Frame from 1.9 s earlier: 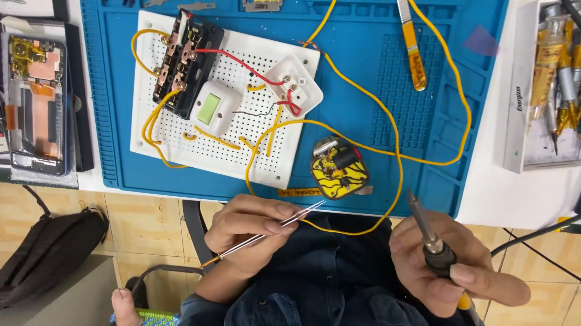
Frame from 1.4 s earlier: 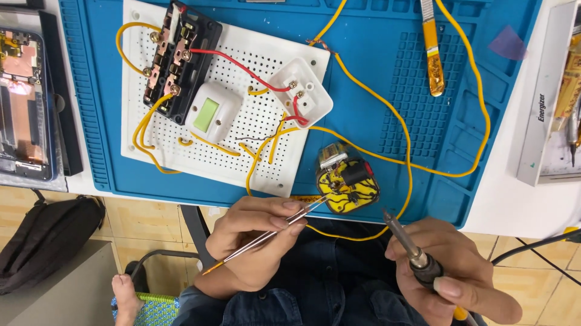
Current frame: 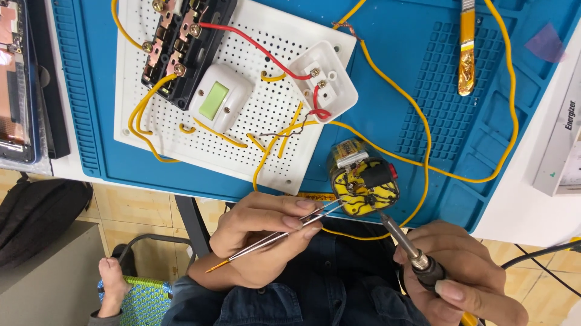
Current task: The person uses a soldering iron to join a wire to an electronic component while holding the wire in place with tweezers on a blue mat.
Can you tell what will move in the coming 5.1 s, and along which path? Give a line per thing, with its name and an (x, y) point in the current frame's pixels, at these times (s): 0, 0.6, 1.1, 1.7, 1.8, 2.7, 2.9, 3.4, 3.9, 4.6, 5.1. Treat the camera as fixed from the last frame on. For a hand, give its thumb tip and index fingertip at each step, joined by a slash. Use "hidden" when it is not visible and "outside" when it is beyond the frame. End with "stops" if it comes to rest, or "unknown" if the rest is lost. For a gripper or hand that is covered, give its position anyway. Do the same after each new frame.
black and yellow soldering iron: (434, 278) (433, 278) (437, 285) (445, 294) (466, 302) (431, 278) (422, 273) (422, 266) stops
right hand: (450, 315)/(458, 285) (451, 315)/(458, 289) (402, 265)/(429, 280) (413, 272)/(427, 277) (480, 325)/(490, 306) (442, 317)/(458, 284) (433, 307)/(453, 277) (429, 301)/(448, 269) (430, 296)/(451, 269) (427, 297)/(450, 268) (432, 300)/(451, 269)

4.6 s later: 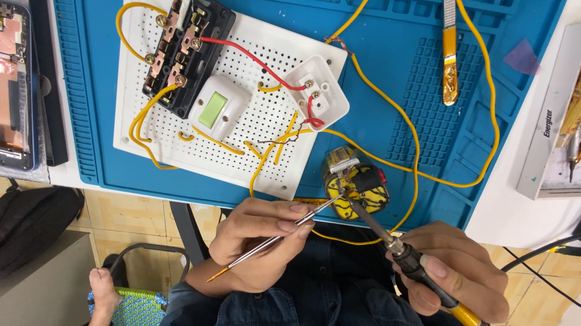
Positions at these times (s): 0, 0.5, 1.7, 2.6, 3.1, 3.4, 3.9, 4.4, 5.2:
right hand: (419, 295)/(441, 267) (424, 298)/(442, 267) (423, 293)/(443, 266) (420, 290)/(438, 263) (429, 300)/(448, 271) (432, 298)/(448, 271) (423, 291)/(439, 266) (424, 294)/(438, 264) (411, 286)/(422, 260)

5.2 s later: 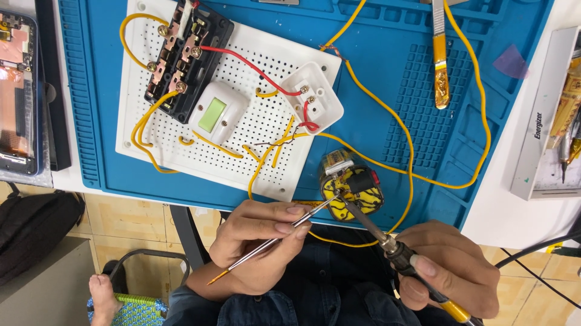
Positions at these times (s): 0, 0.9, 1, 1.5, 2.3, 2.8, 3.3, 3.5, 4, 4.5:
black and yellow soldering iron: (405, 264) (415, 268) (415, 268) (423, 273) (441, 276) (439, 276) (439, 274) (436, 274) (425, 273) (419, 261)
right hand: (409, 285)/(419, 259) (423, 294)/(440, 268) (426, 296)/(441, 269) (438, 300)/(452, 274) (456, 306)/(467, 276) (459, 308)/(469, 277) (458, 308)/(469, 275) (455, 307)/(469, 277) (434, 296)/(455, 272) (424, 274)/(442, 259)

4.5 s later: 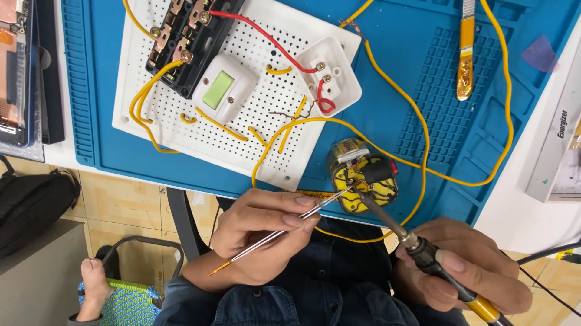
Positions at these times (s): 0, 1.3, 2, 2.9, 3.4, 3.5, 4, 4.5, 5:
right hand: (436, 273)/(456, 257) (432, 272)/(451, 256) (431, 270)/(447, 254) (440, 284)/(460, 261) (432, 268)/(451, 254) (430, 263)/(447, 251) (423, 246)/(449, 239) (434, 265)/(452, 244) (436, 272)/(451, 246)

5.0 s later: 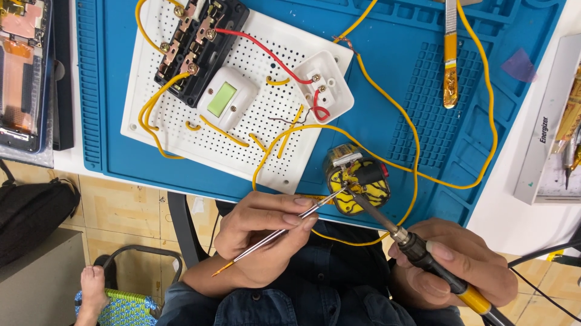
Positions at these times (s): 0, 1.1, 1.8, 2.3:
right hand: (429, 269)/(442, 244) (422, 253)/(439, 240) (425, 254)/(442, 243) (425, 255)/(454, 253)

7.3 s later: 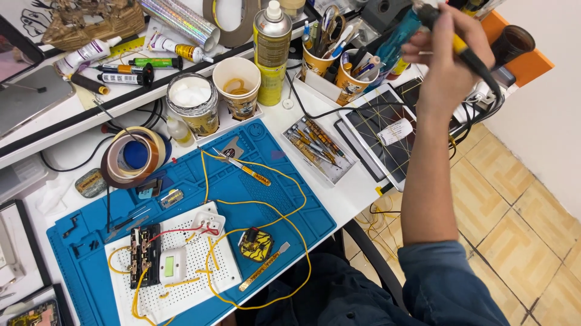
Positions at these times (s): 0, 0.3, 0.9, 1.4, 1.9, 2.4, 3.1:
metal tweezers with orange-taped end: hidden hidden outside outside (239, 300) stops
black and yellow soldering iron: (440, 27) (451, 150) (375, 228) (323, 228) (322, 237) (320, 243) (317, 242)
right hand: (442, 19)/(438, 11) (474, 151)/(450, 138) (397, 233)/(378, 215) (330, 238)/(332, 218) (319, 238)/(328, 226) (329, 245)/(321, 232) (320, 245)/(321, 230)

